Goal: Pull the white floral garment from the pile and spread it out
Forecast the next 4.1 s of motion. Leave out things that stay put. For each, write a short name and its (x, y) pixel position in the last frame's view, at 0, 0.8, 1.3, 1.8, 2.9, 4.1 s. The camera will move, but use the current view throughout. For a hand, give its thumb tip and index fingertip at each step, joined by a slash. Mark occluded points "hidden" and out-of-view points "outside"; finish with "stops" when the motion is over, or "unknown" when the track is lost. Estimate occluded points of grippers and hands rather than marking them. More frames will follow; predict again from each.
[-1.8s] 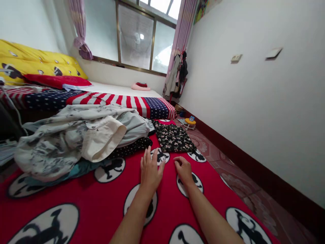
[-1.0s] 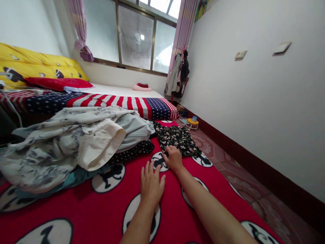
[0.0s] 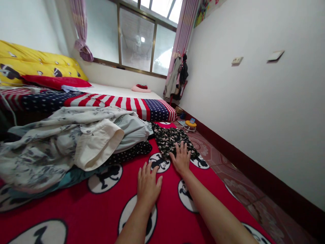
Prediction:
white floral garment: (58, 144) (58, 144) (60, 141) (115, 223) (129, 230) (123, 234)
left hand: (159, 175)/(158, 166) (138, 164)/(133, 151) (85, 154)/(94, 145) outside/(171, 215) (144, 212)/(145, 186) (135, 206)/(141, 189)
right hand: (172, 151)/(176, 144) (154, 170)/(152, 165) (154, 171)/(151, 165) (168, 161)/(161, 162) (163, 163)/(161, 170) (163, 174)/(162, 168)

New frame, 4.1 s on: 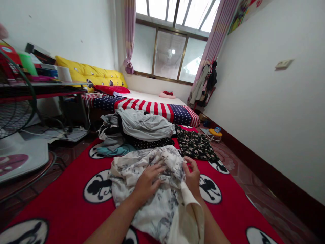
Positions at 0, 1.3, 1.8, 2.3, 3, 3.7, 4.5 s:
white floral garment: (155, 186) (171, 170) (172, 169) (165, 174) (152, 182) (171, 202) (168, 221)
left hand: (160, 178)/(165, 169) (123, 155)/(124, 152) (150, 177)/(151, 172) unknown
right hand: (183, 162)/(182, 159) (218, 165)/(218, 164) (186, 182)/(191, 175) (235, 187)/(235, 188) (165, 237)/(154, 237) (193, 180)/(198, 164) (225, 202)/(224, 196)

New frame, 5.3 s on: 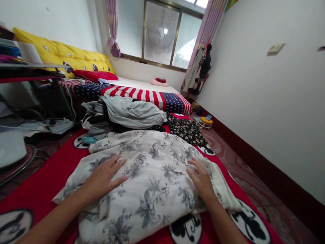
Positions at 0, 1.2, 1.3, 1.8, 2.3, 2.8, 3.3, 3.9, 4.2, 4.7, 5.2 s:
white floral garment: (147, 180) (146, 194) (145, 195) (143, 197) (144, 172) (144, 180) (143, 180) (157, 158) stops
right hand: (187, 169)/(186, 163) (202, 199)/(204, 203) (202, 198)/(203, 201) (199, 216)/(193, 219) (197, 134)/(197, 129) (194, 227)/(188, 211) (205, 200)/(200, 196) (156, 184)/(157, 168) (147, 173)/(151, 157) (210, 156)/(199, 150) unknown

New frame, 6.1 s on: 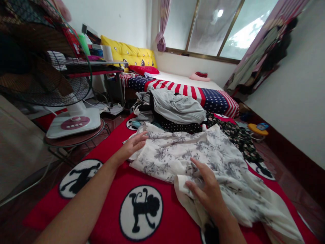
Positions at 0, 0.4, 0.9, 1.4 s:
white floral garment: (196, 163) (192, 170) (188, 176) (190, 179)
left hand: (146, 142)/(149, 133) (137, 141)/(146, 140) (141, 138)/(139, 131) (149, 137)/(149, 130)
right hand: (189, 178)/(191, 160) (175, 191)/(171, 181) (164, 215)/(159, 209) (177, 226)/(172, 222)

